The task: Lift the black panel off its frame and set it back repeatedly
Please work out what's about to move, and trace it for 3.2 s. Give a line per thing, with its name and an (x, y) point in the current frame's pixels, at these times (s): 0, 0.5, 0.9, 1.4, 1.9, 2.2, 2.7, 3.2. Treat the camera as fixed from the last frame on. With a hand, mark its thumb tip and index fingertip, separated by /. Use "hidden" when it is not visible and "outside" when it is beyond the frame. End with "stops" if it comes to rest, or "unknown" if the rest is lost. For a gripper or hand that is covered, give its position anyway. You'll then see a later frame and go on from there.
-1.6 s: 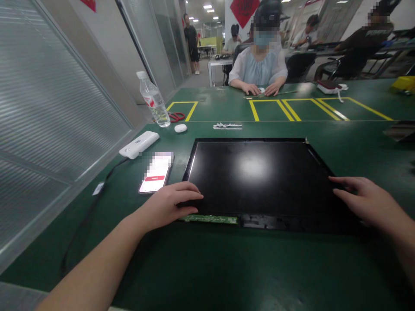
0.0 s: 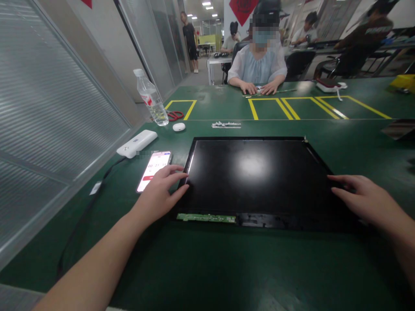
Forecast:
left hand: (187, 185)/(189, 179) (184, 186)/(189, 179) (182, 185)/(190, 178) (183, 187)/(190, 178) (182, 185)/(190, 167) (182, 178)/(182, 163) (188, 178)/(184, 164) (194, 185)/(193, 166)

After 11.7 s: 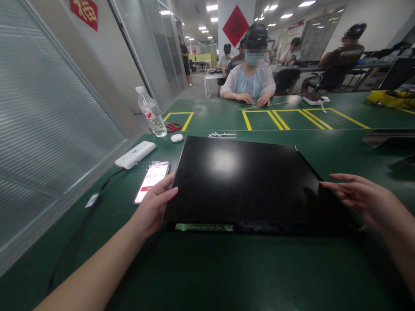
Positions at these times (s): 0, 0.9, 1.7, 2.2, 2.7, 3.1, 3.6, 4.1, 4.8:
right hand: (338, 186)/(333, 177) (327, 186)/(324, 183) (323, 190)/(321, 186) (323, 190)/(320, 187) (324, 190)/(320, 186) (323, 189)/(320, 186) (323, 190)/(320, 187) (323, 190)/(320, 187) (327, 189)/(323, 188)

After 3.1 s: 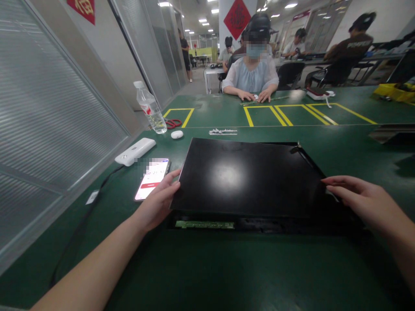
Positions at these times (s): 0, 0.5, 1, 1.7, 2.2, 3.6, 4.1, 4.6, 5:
thin black display panel: (247, 175) (247, 175) (247, 175) (248, 175) (248, 175) (255, 179) stops
left hand: (185, 183)/(186, 171) (187, 187)/(186, 170) (189, 187)/(186, 170) (189, 188)/(187, 169) (189, 187)/(187, 169) (193, 193)/(190, 178) stops

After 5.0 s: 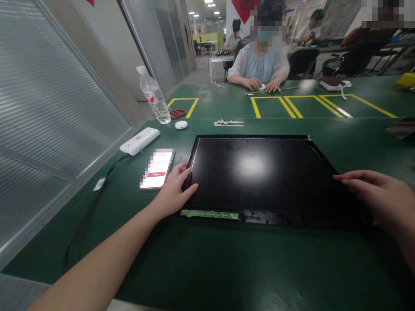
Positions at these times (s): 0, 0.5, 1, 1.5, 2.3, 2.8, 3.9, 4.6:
left hand: (196, 184)/(197, 170) (198, 187)/(198, 172) (202, 204)/(198, 172) (202, 204)/(199, 173) (203, 204)/(200, 174) (203, 204)/(199, 174) (194, 183)/(190, 165) (195, 206)/(200, 178)
right hand: (344, 182)/(341, 180) (336, 185)/(336, 180) (328, 212)/(320, 176) (326, 209)/(322, 176) (325, 208)/(320, 175) (323, 196)/(318, 175) (328, 183)/(325, 169) (321, 183)/(312, 172)

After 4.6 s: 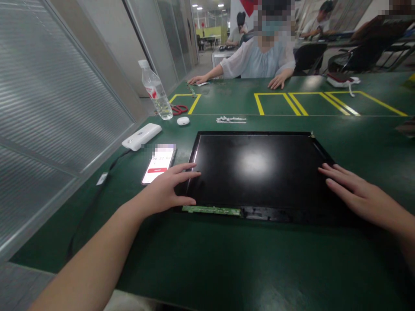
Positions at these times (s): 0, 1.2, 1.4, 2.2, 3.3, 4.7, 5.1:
thin black display panel: (264, 168) (264, 168) (264, 168) (264, 168) (261, 164) (256, 163) (257, 165)
left hand: (196, 202)/(201, 174) (193, 199)/(202, 183) (197, 191)/(197, 168) (188, 176)/(190, 168) (186, 171)/(187, 159) (185, 176)/(202, 161) (196, 180)/(201, 159)
right hand: (324, 182)/(315, 170) (327, 180)/(320, 174) (341, 178)/(333, 172) (336, 176)/(339, 179) (333, 178)/(340, 178) stops

